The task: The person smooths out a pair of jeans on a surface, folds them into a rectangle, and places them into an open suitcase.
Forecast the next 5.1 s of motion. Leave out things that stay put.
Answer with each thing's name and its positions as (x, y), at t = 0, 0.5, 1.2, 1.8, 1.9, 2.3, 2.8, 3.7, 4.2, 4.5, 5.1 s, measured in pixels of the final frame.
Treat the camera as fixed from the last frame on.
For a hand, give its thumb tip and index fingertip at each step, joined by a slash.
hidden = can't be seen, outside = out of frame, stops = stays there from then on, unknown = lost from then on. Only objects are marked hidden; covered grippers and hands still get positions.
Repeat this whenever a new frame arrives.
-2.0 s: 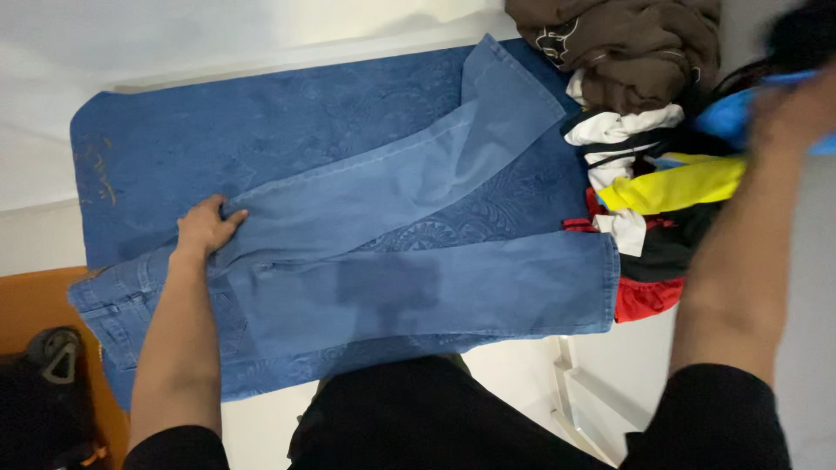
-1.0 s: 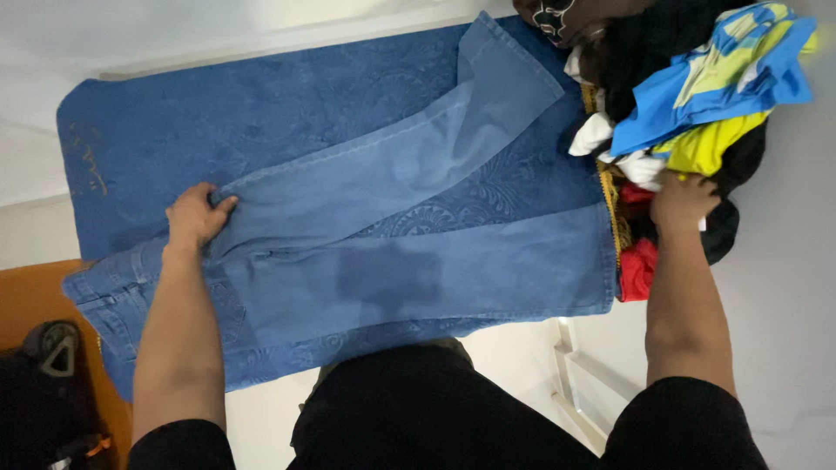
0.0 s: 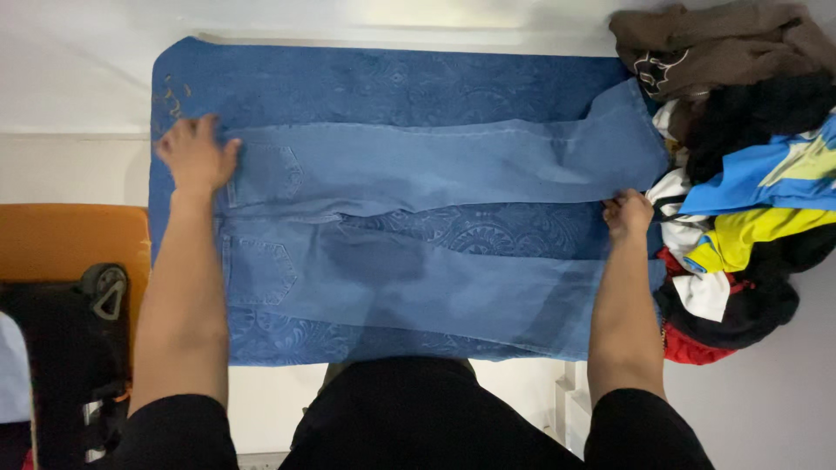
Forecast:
light blue jeans: (398, 215) (385, 207) (360, 226) (368, 219) (375, 219) (380, 217) (382, 214) (365, 206) (368, 219) (364, 206) (368, 200)
left hand: (237, 142)/(208, 116) (181, 234)/(173, 251) (178, 277)/(171, 271) (315, 246)/(310, 221) (338, 238)/(337, 215) (303, 180)/(302, 172) (184, 143)/(166, 153) (302, 222)/(312, 211) (341, 162)/(341, 154) (340, 132)/(331, 123) (414, 201)/(417, 187)
right hand: (627, 184)/(627, 185) (595, 188)/(611, 182) (326, 321)/(321, 309) (340, 235)/(338, 218) (355, 234)/(352, 217) (557, 209)/(560, 199) (645, 163)/(653, 166) (645, 182)/(665, 178) (642, 140)/(663, 142) (648, 127)/(662, 129) (436, 139)/(451, 103)

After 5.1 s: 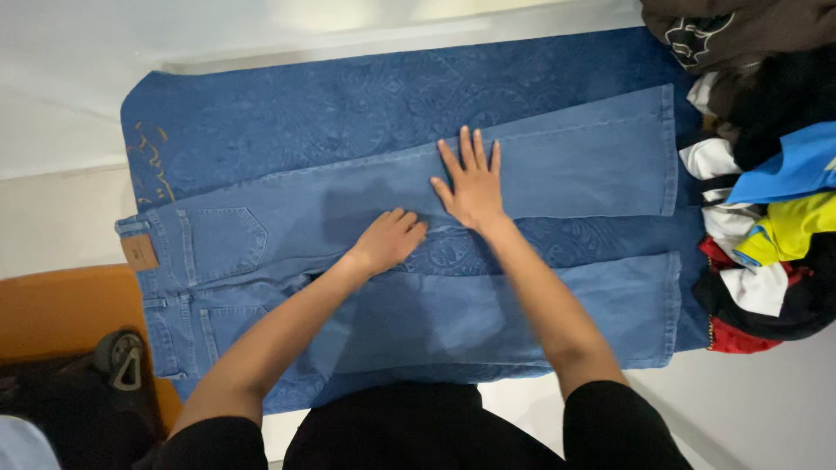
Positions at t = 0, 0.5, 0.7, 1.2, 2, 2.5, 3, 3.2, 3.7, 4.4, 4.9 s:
light blue jeans: (372, 255) (380, 252) (376, 249) (383, 238) (380, 254) (378, 261) (374, 257) (386, 259) (388, 259) (392, 256) (432, 256)
left hand: (420, 247)/(422, 231) (425, 231)/(417, 225) (451, 207)/(454, 192) (477, 237)/(473, 173) (289, 233)/(289, 197) (320, 283)/(315, 256) (327, 284)/(315, 271) (322, 294)/(312, 276) (272, 314)/(254, 284) (339, 253)/(328, 251) (389, 275)/(383, 259)
right hand: (436, 179)/(447, 139) (632, 166)/(668, 147) (568, 144)/(591, 114) (610, 133)/(633, 102) (444, 179)/(465, 148) (387, 261)/(378, 252) (331, 300)/(322, 268) (338, 284)/(330, 269) (329, 266)/(335, 247) (409, 321)/(414, 288) (572, 297)/(579, 282)

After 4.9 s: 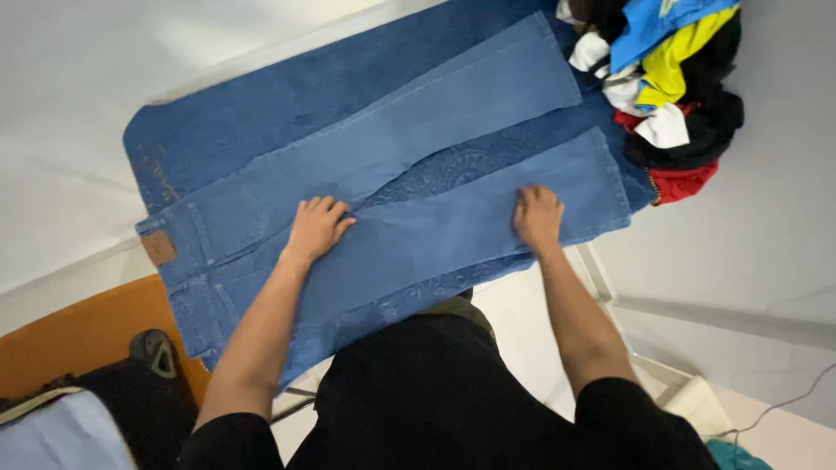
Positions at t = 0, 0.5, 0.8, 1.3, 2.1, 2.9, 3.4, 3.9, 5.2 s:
light blue jeans: (385, 196) (385, 196) (394, 192) (394, 186) (407, 189) (407, 185) (405, 188) (398, 186) (368, 197)
left hand: (353, 222)/(344, 210) (357, 214)/(337, 208) (357, 217)/(338, 214) (354, 200)/(338, 200) (473, 224)/(475, 214) (522, 217)/(497, 177) (520, 217)/(497, 178) (469, 236)/(460, 209) (318, 226)/(316, 214)
right hand: (520, 204)/(522, 190) (598, 135)/(616, 124) (613, 115)/(622, 114) (620, 130)/(632, 135) (560, 179)/(563, 159) (540, 184)/(538, 155) (600, 146)/(608, 116) (495, 201)/(493, 172) (337, 226)/(328, 212)

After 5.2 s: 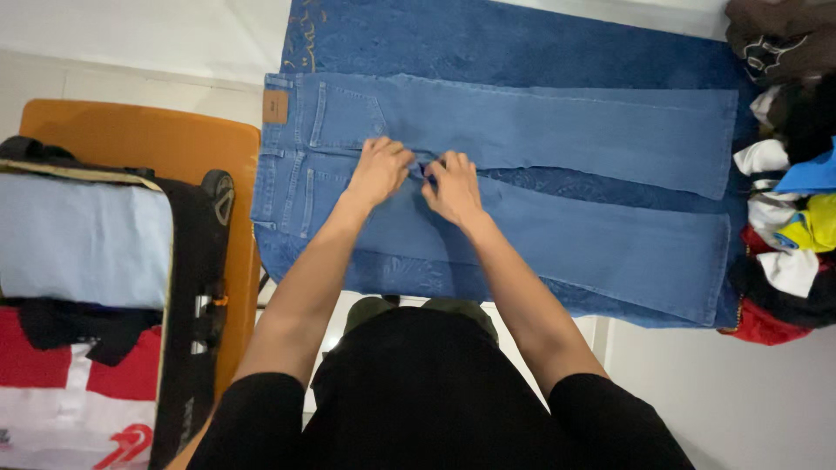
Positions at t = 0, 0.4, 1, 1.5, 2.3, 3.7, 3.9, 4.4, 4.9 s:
left hand: (406, 172)/(411, 159) (358, 175)/(347, 145) (278, 203)/(251, 220) (272, 223)/(259, 222) (308, 79)/(290, 76) (421, 178)/(420, 167) (421, 175)/(420, 162) (429, 162)/(424, 149) (441, 202)/(430, 164)
right hand: (426, 182)/(427, 165) (421, 167)/(426, 154) (414, 185)/(411, 169) (411, 176)/(409, 168) (410, 190)/(400, 171) (450, 192)/(458, 175) (450, 184)/(462, 164) (443, 167)/(449, 161) (555, 203)/(567, 196)

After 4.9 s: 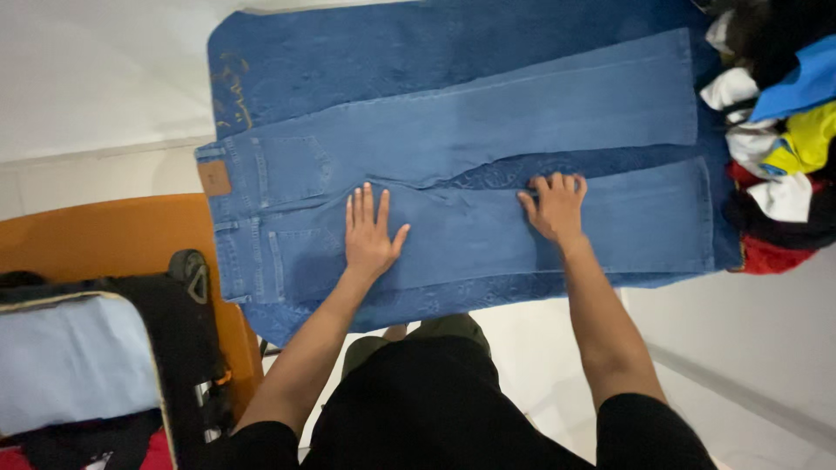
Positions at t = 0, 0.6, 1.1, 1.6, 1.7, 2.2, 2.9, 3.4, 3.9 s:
light blue jeans: (444, 183) (453, 180) (464, 178) (471, 171) (469, 167) (468, 170) (468, 172) (457, 176) (468, 174)
left hand: (405, 224)/(382, 191) (401, 201)/(386, 177) (397, 182)/(388, 177) (465, 184)/(456, 167) (463, 181)/(454, 166) (471, 174)/(460, 161) (477, 175)/(477, 165) (494, 206)/(493, 197) (549, 192)/(545, 174)
right hand: (522, 192)/(533, 180) (475, 194)/(485, 183) (466, 191)/(465, 165) (564, 184)/(575, 176) (619, 175)/(627, 166) (683, 136)/(693, 124) (704, 133)/(707, 126) (706, 193)/(705, 181) (572, 196)/(549, 180)

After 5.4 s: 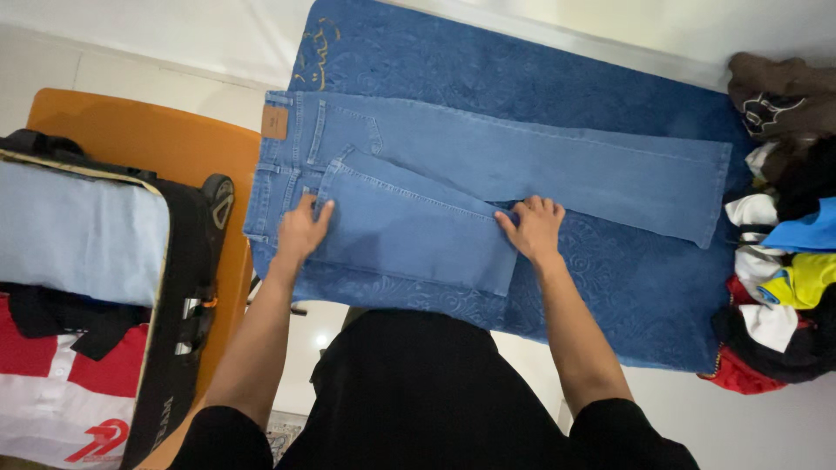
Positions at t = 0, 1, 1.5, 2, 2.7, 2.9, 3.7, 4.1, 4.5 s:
light blue jeans: (438, 189) (436, 189) (439, 186) (443, 189) (453, 185) (465, 184) stops
left hand: (329, 203)/(313, 196) (331, 174)/(314, 165) (345, 190)/(323, 170) (399, 234)/(395, 198) (532, 235)/(541, 219) (528, 239)/(534, 221) (536, 216)/(526, 203) (486, 222)/(475, 202) (475, 222)/(471, 205)
right hand: (496, 215)/(514, 212) (506, 211)/(522, 214) (505, 217)/(527, 201) (491, 271)/(508, 241) (591, 232)/(594, 216) (555, 221)/(550, 198) (540, 231)/(547, 217) (527, 242)/(538, 231) (531, 237)/(538, 226)

